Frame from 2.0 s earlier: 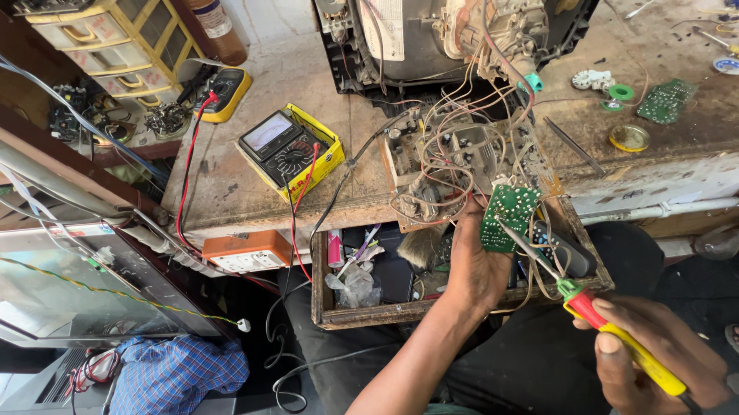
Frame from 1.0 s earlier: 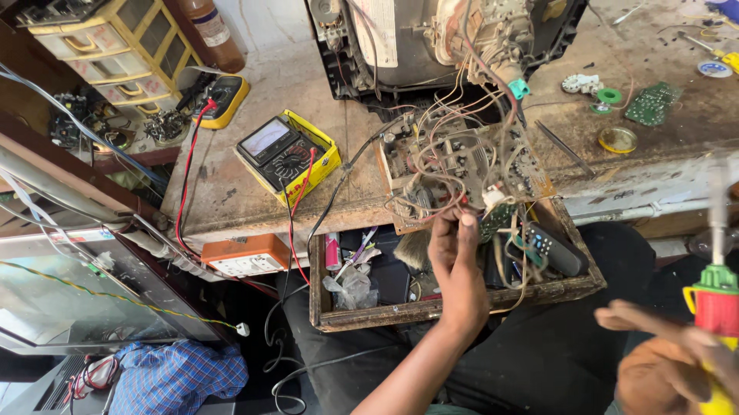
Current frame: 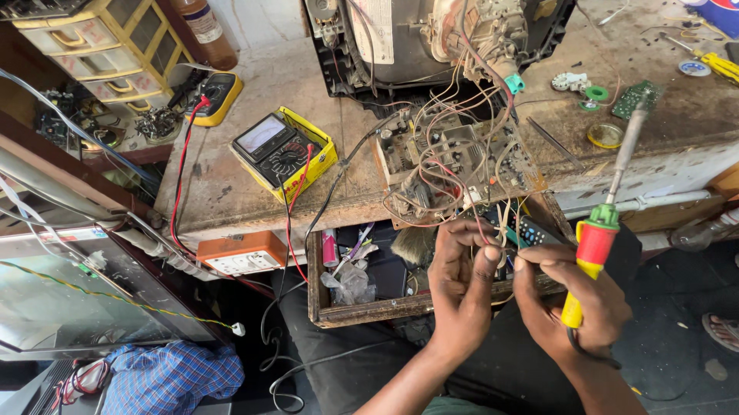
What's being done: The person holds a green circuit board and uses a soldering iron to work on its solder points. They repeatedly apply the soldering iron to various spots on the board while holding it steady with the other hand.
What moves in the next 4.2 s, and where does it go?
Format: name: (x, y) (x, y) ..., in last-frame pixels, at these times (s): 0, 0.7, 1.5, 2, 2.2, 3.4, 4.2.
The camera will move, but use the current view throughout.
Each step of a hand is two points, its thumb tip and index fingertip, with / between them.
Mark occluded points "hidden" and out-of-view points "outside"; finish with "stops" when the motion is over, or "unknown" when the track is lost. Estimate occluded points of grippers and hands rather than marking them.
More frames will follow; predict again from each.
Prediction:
soldering iron with yellow and red handle: (596, 241) (586, 234) (618, 255) (614, 232) (639, 234) (659, 103) (660, 223)
small round yellow flux tin: (605, 135) (605, 135) (605, 135) (605, 135) (605, 135) (610, 129) (578, 231)
thin red wire: (476, 219) (497, 223) (510, 224) (506, 217) (506, 216) (510, 205) (500, 213)
left hand: (493, 249)/(488, 239) (514, 251)/(510, 252) (534, 253)/(527, 258) (535, 245)/(527, 248) (535, 245)/(530, 251) (541, 234)/(545, 232) (535, 235)/(537, 229)
right hand: (516, 260)/(554, 259) (526, 271)/(552, 262) (540, 271)/(571, 274) (576, 275)/(591, 273) (569, 273)/(602, 265) (601, 141)/(630, 123) (560, 257)/(615, 238)

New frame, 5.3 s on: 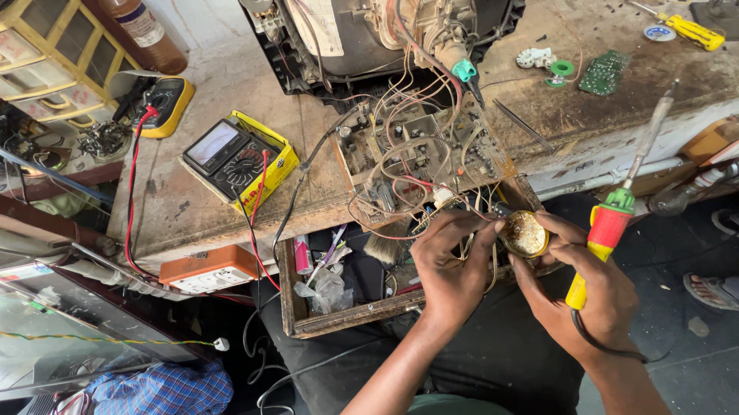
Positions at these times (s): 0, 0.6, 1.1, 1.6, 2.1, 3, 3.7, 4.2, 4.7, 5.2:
soldering iron with yellow and red handle: (608, 225) (606, 227) (621, 85) (531, 178) (529, 178) (542, 182) (534, 182) (531, 183) (540, 188) (545, 191)
green circuit board with tan back and white socket: (432, 218) (432, 218) (432, 218) (469, 203) (489, 210) (494, 210) (493, 214) (487, 218) (487, 217) (475, 221)
small round yellow flux tin: (525, 234) (523, 237) (564, 115) (552, 119) stops
thin red wire: (468, 206) (467, 206) (424, 208) (436, 216) (455, 195) (461, 201) (453, 198) (451, 200) (451, 205) (446, 202)
left hand: (498, 225)/(494, 220) (496, 226)/(492, 220) (422, 242)/(416, 228) (445, 246)/(444, 240) (471, 223)/(467, 222) (480, 218)/(476, 218) (475, 216)/(471, 218) (473, 224)/(469, 219) (473, 226)/(473, 225) (465, 228)/(465, 223)
right hand: (513, 263)/(557, 247) (508, 261)/(553, 245) (559, 132)/(586, 117) (481, 227)/(509, 192) (521, 230)/(525, 204) (508, 238)/(536, 203) (508, 240)/(535, 206) (505, 244)/(532, 214) (493, 252)/(535, 213) (477, 256)/(527, 214)

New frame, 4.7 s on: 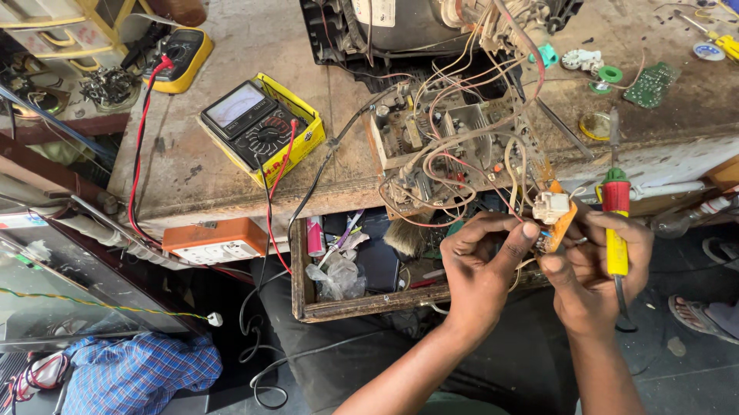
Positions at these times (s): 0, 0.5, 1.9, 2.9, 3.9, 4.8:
soldering iron with yellow and red handle: (615, 196) (626, 200) (632, 217) (736, 146) (703, 250) (668, 259)
green circuit board with tan back and white socket: (558, 221) (544, 225) (545, 222) (526, 212) (522, 217) (516, 218)
thin red wire: (507, 204) (501, 200) (492, 176) hidden hidden hidden
left hand: (530, 229)/(529, 227) (520, 230)/(519, 225) (509, 219)/(516, 221) (495, 211)/(513, 193) (494, 215)/(514, 193) (489, 214)/(504, 206)
right hand: (553, 260)/(602, 222) (534, 261)/(597, 222) (515, 257)/(585, 225) outside outside/(715, 254) (718, 279)/(690, 271)

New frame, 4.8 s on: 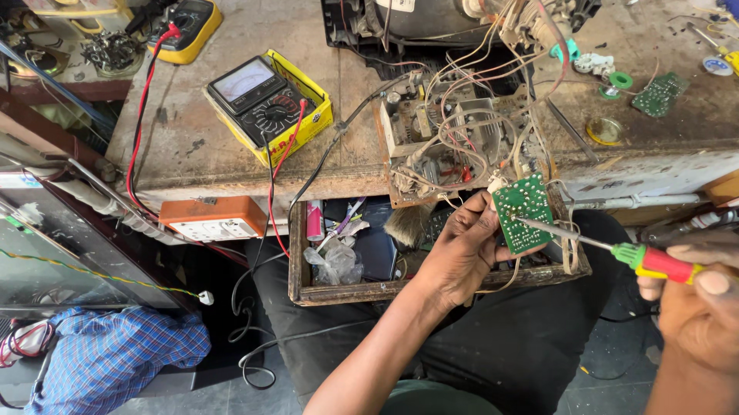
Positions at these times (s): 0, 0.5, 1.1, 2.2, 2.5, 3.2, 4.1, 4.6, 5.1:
soldering iron with yellow and red handle: (663, 264) (638, 286) (669, 287) outside outside (685, 300) (672, 287) (677, 289) (656, 314)
green circuit board with tan back and white socket: (523, 213) (522, 213) (523, 216) (531, 222) (529, 222) (538, 224) (523, 228) stops
left hand: (496, 209)/(511, 202) (496, 210)/(502, 214) (497, 211)/(518, 197) (503, 219)/(525, 196) (503, 216)/(526, 198) (508, 217)/(524, 214) (510, 220)/(519, 208) (508, 221)/(511, 200) (503, 220)/(489, 187)
right hand: (710, 285)/(683, 276) (685, 312)/(661, 284) (726, 322)/(696, 286) outside/(716, 293) outside/(738, 291) (714, 322)/(704, 303) (702, 306)/(691, 291) (708, 308)/(692, 293) (673, 337)/(683, 308)

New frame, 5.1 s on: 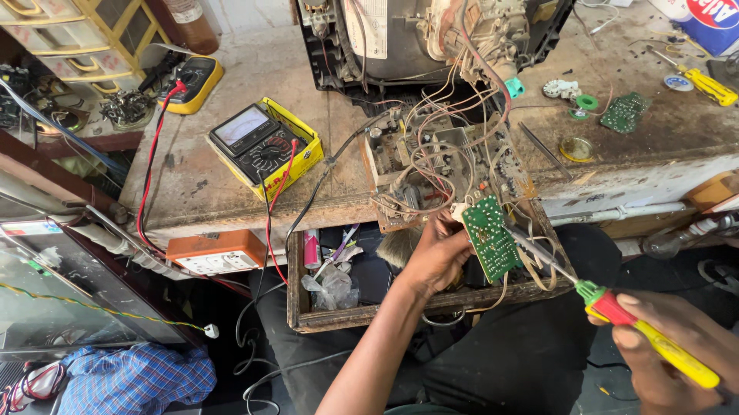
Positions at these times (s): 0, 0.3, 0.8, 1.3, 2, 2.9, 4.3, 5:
soldering iron with yellow and red handle: (607, 307) (604, 307) (602, 315) (597, 317) (572, 323) (573, 327) (548, 223) (542, 244)
green circuit board with tan back and white socket: (491, 239) (491, 240) (491, 242) (479, 240) (475, 236) (474, 249) (509, 218) (503, 229)
left hand: (476, 231)/(462, 202) (478, 231)/(473, 207) (484, 236)/(476, 202) (473, 230)/(473, 207) (468, 233)/(466, 207) (464, 241)/(465, 214) (480, 238)/(482, 233) (492, 255)/(489, 237)
right hand: (623, 327)/(630, 300) (620, 337)/(624, 297) (614, 344)/(615, 302) (596, 341)/(604, 315) (567, 335)/(572, 326) (575, 346)/(573, 335) (526, 252)/(544, 240) (511, 263)/(529, 255)

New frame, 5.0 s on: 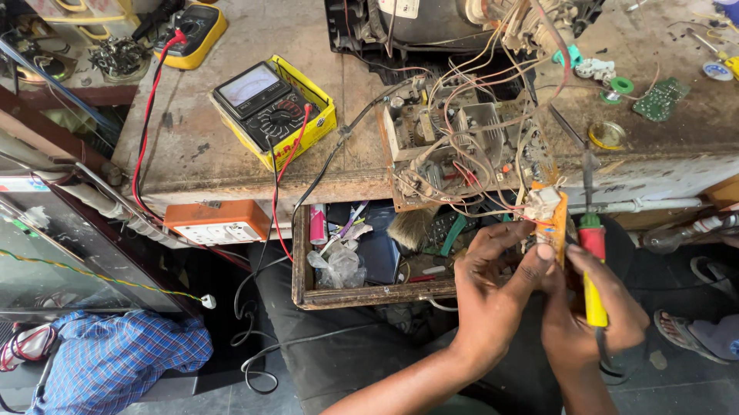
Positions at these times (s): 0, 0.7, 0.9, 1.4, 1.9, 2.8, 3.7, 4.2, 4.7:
soldering iron with yellow and red handle: (592, 241) (574, 247) (570, 247) (580, 249) (671, 305) (643, 295) (622, 290) (659, 255) (600, 230)
green circuit board with tan back and white socket: (551, 222) (536, 217) (536, 216) (536, 220) (530, 229) (522, 226) (513, 226) (542, 220) (540, 223)
left hand: (541, 251)/(534, 230) (543, 247)/(527, 231) (541, 248)/(529, 230) (527, 244)/(528, 227) (509, 245)/(534, 222) (510, 243)/(518, 224) (501, 240)/(516, 214) (558, 255)/(514, 232) (542, 245)/(510, 229)
right hand: (554, 259)/(577, 252) (542, 263)/(556, 253) (542, 263)/(553, 255) (540, 277)/(563, 252) (728, 334)/(689, 315) (682, 305)/(653, 297) (648, 294)/(640, 283) (645, 279)/(620, 253) (559, 267)/(593, 242)

